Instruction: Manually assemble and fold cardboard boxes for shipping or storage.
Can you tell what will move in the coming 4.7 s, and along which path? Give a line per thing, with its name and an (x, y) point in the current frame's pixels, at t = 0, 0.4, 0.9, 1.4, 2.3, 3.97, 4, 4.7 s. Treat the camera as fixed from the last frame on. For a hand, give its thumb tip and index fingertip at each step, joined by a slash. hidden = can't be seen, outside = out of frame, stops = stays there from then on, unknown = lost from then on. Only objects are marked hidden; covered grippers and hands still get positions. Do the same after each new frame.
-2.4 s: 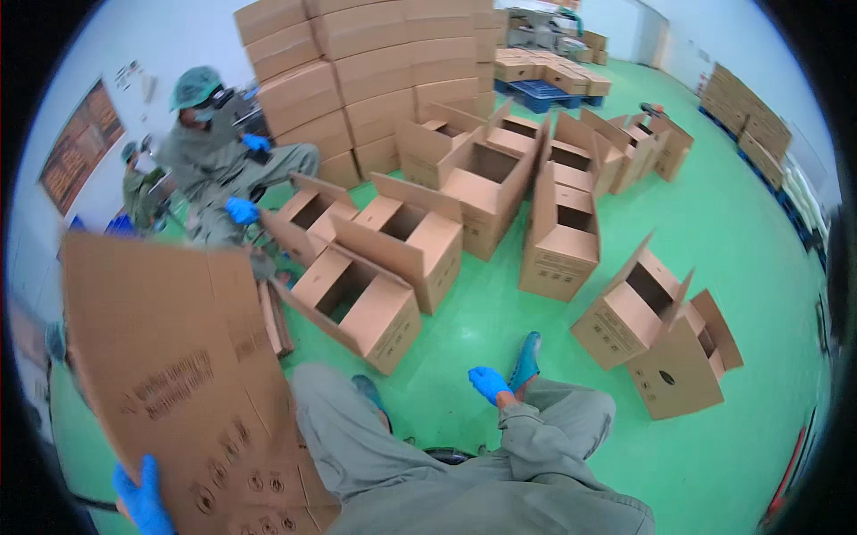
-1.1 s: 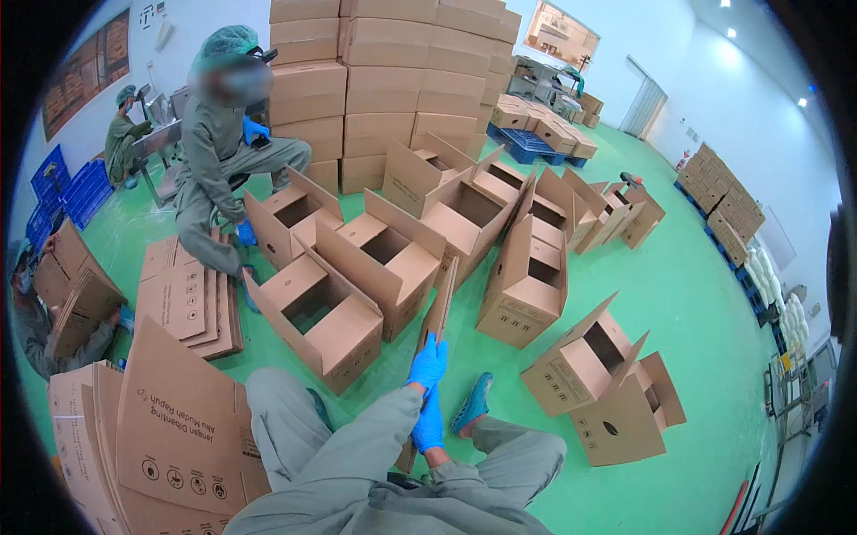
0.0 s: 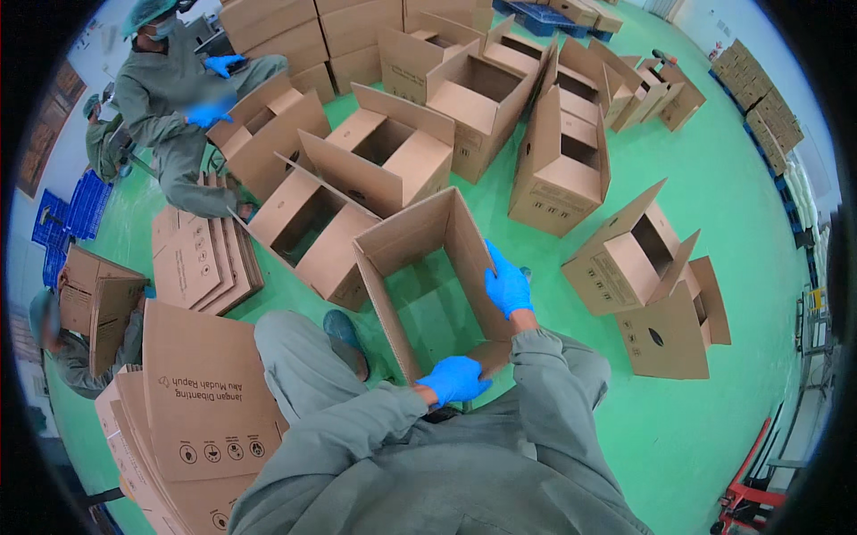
brown cardboard box: (431, 288) (420, 287) (426, 310) (422, 312) (494, 229) (580, 205) stops
brown cardboard box: (212, 395) (212, 395) (212, 395) (212, 395) (212, 395) (146, 255) (189, 252) (518, 229)
left hand: (494, 383)/(468, 379) (454, 331)/(431, 326) (451, 308)/(421, 242) (392, 323)/(381, 289) (513, 254)/(504, 222) (119, 452)/(93, 421) (120, 440)/(94, 406) (464, 354)/(464, 310)
right hand: (491, 272)/(493, 243) (488, 275)/(486, 246) (489, 273)/(489, 245) (434, 313)/(439, 291) (445, 309)/(446, 306) (437, 285)/(413, 273) (441, 274)/(409, 261) (508, 354)/(541, 302)

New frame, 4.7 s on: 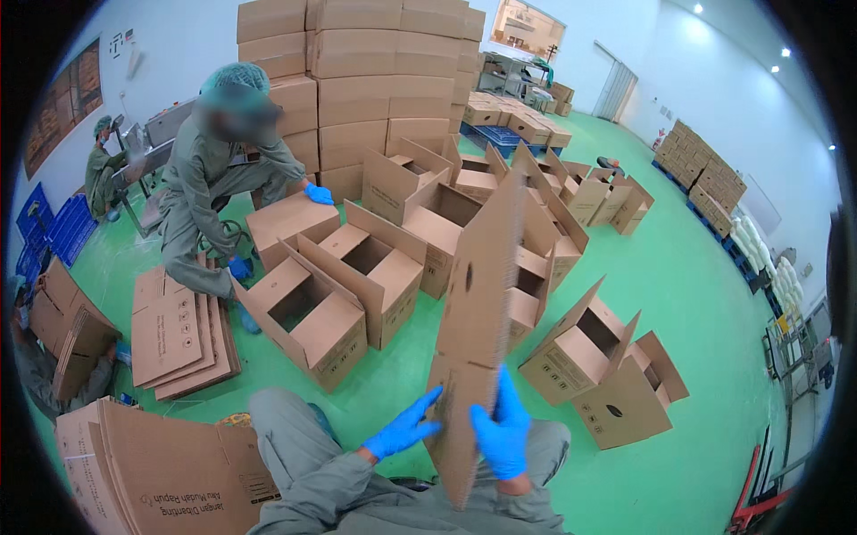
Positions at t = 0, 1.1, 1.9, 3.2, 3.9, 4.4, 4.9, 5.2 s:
brown cardboard box: (479, 328) (411, 372) (397, 392) (443, 367) (485, 301) stops
brown cardboard box: (181, 475) (181, 475) (181, 475) (181, 475) (181, 475) (201, 477) (204, 460) (100, 289)
left hand: (442, 422)/(439, 390) (433, 456)/(426, 447) (422, 380)/(403, 323) (461, 360)/(460, 330) (201, 504)/(171, 486) (150, 485)/(120, 471) (133, 450)/(115, 437) (106, 422)/(86, 397)
right hand: (481, 406)/(502, 368) (462, 359)/(461, 338) (454, 374)/(457, 362) (401, 443)/(400, 436) (450, 397)/(454, 398) (420, 426)/(420, 425) (429, 424)/(429, 423) (403, 384)/(394, 381)

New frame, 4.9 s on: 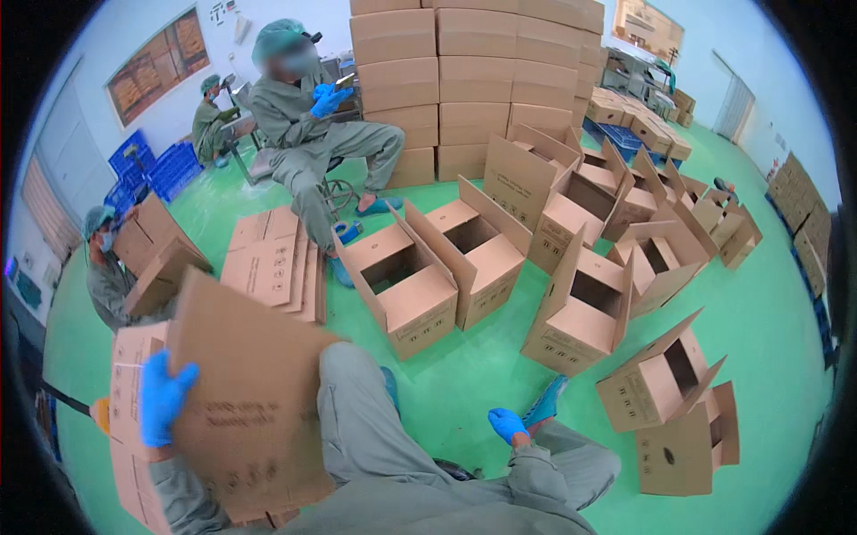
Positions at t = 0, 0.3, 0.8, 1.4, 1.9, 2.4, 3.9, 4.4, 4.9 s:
brown cardboard box: (252, 395) (173, 225) (551, 339) (487, 365) (500, 362) (490, 370) (476, 381) (484, 381) (485, 379)
left hand: (185, 370)/(172, 355) (162, 340)/(148, 315) (458, 427)/(483, 421) (501, 337)/(486, 324) (479, 351)/(480, 324) (484, 450)/(492, 422) (473, 389)/(473, 363) (504, 375)/(499, 347) (504, 378)/(500, 349)
right hand: (492, 416)/(492, 415) (478, 371)/(471, 366) (597, 349)/(620, 310) (482, 403)/(499, 378) (526, 407)/(532, 386) (549, 372)/(555, 353) (486, 397)/(502, 381) (524, 399)/(514, 400) (465, 415)/(463, 431)

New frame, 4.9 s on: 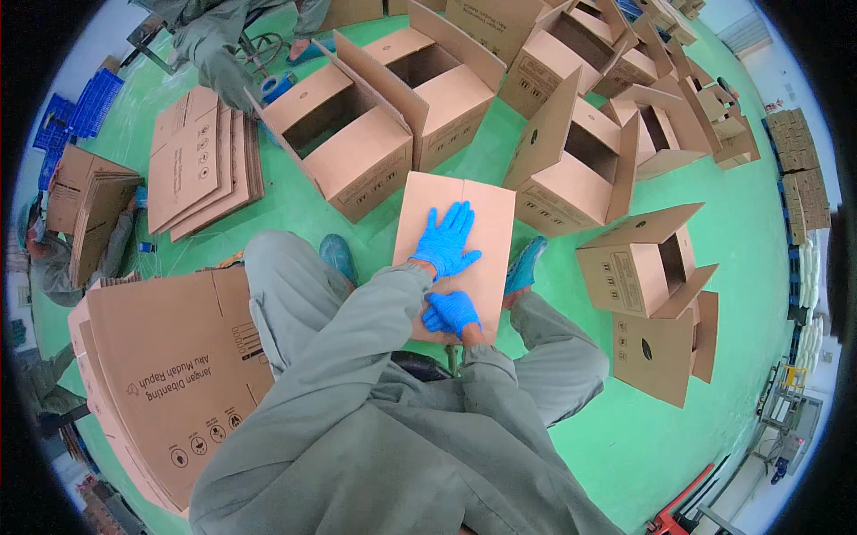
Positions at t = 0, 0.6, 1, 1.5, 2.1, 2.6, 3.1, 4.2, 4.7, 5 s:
brown cardboard box: (453, 257) (459, 296) (458, 264) (528, 175) (564, 157) stops
brown cardboard box: (177, 374) (177, 374) (177, 374) (185, 361) (189, 360) (53, 259) (535, 150) (443, 215) (430, 213) (444, 240)
left hand: (475, 248)/(469, 211) (409, 291)/(436, 260) (434, 279)/(405, 253) (133, 383)/(106, 377) (133, 380)/(123, 379) unknown
right hand: (431, 294)/(429, 313) (440, 289)/(434, 308) (445, 280)/(451, 278) (519, 199)/(528, 202) (468, 301)/(472, 302) (443, 257)/(434, 250) (676, 305)/(672, 231) (425, 259)/(457, 224) (444, 286)/(466, 248) (522, 247)/(534, 216)

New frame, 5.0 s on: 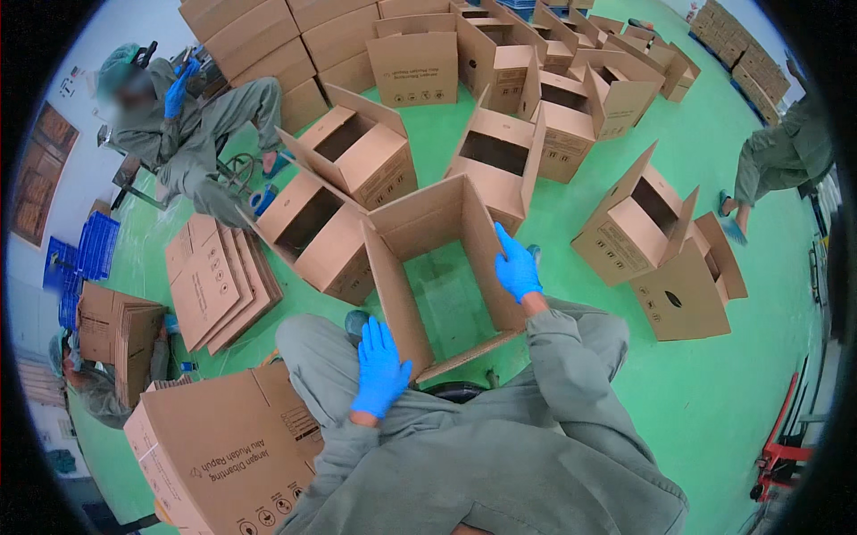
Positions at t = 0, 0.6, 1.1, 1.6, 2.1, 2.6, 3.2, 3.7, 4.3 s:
brown cardboard box: (442, 278) (426, 283) (428, 289) (430, 303) (437, 299) (427, 253) (415, 195) stops
brown cardboard box: (228, 448) (228, 448) (228, 448) (228, 448) (228, 448) (228, 448) (233, 452) (235, 447) (249, 324)
left hand: (404, 357)/(384, 328) (451, 324)/(434, 324) (440, 248)/(407, 194) (432, 319)/(430, 286) (449, 279)/(428, 247) (431, 247)/(405, 218) (219, 460)/(184, 458) (199, 450)/(196, 453) (258, 422)/(267, 395)
right hand: (506, 256)/(504, 226) (494, 269)/(485, 236) (495, 273)/(491, 241) (438, 310)/(443, 285) (462, 299)/(457, 285) (462, 294)/(453, 291) (462, 238)/(460, 243) (485, 298)/(482, 297) (430, 211)/(385, 207)

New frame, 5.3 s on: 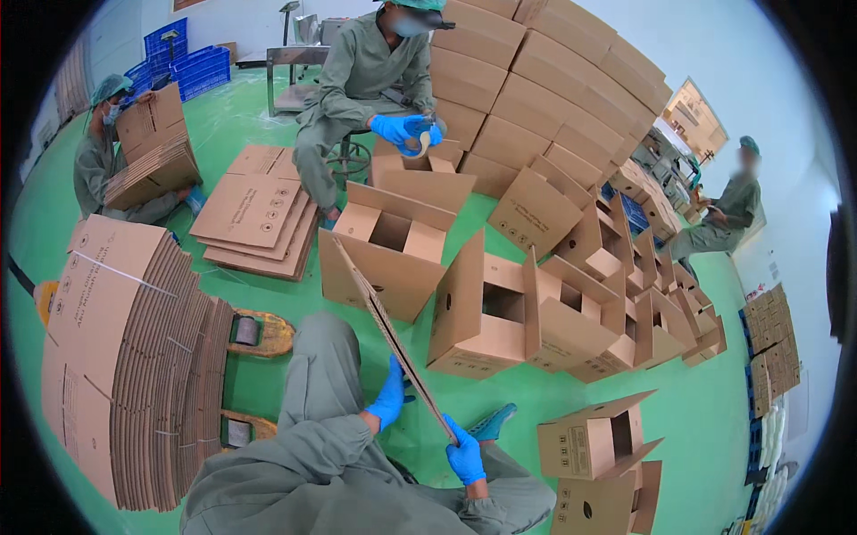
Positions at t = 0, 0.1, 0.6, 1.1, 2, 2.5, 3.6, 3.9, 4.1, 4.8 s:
brown cardboard box: (395, 341) (401, 349) (408, 367) (413, 376) (444, 378) (447, 385) (430, 389) (417, 384) (418, 385) (422, 392)
left hand: (394, 359)/(407, 360) (400, 355)/(410, 361) (430, 352)/(406, 354) (429, 367)/(401, 345) (438, 434)/(426, 423) (485, 352)/(493, 311) (439, 404)/(448, 387) (419, 413)/(427, 389) (416, 330)/(406, 297) (443, 367)/(442, 340)
right hand: (454, 448)/(447, 420) (458, 443)/(454, 418) (421, 413)/(432, 391) (452, 406)/(456, 392) (494, 384)/(500, 369) (491, 401)/(501, 393) (467, 396)/(477, 387) (439, 398)/(449, 387) (435, 397)/(449, 385) (385, 427)/(385, 427)

